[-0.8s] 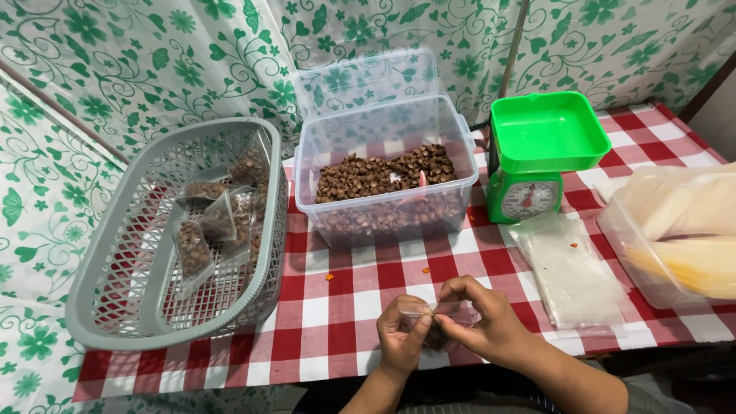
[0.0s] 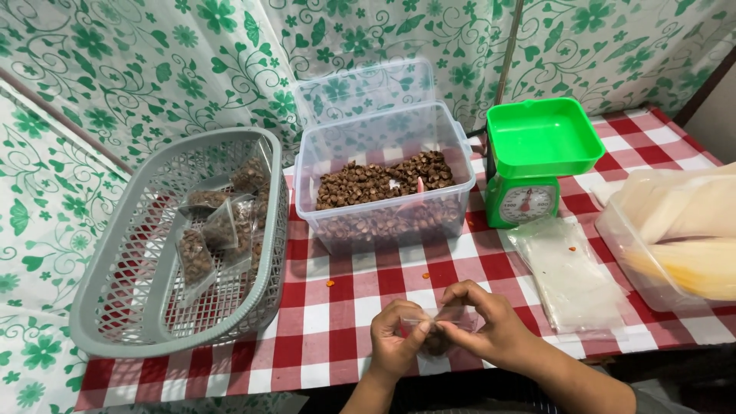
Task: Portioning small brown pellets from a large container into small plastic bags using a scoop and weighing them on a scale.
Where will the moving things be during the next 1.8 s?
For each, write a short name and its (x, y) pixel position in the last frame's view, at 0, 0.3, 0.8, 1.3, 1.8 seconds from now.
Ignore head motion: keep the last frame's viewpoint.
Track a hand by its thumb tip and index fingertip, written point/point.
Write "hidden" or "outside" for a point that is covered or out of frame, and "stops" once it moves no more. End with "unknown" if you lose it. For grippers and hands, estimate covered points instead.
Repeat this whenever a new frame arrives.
left hand: (427, 322)/(428, 321) (418, 321)/(424, 321) (408, 323)/(424, 319) (410, 323)/(415, 320) (408, 325)/(400, 329)
right hand: (440, 326)/(443, 304) (444, 327)/(449, 303) (459, 321)/(459, 301) (462, 319)/(457, 292) (460, 328)/(459, 302)

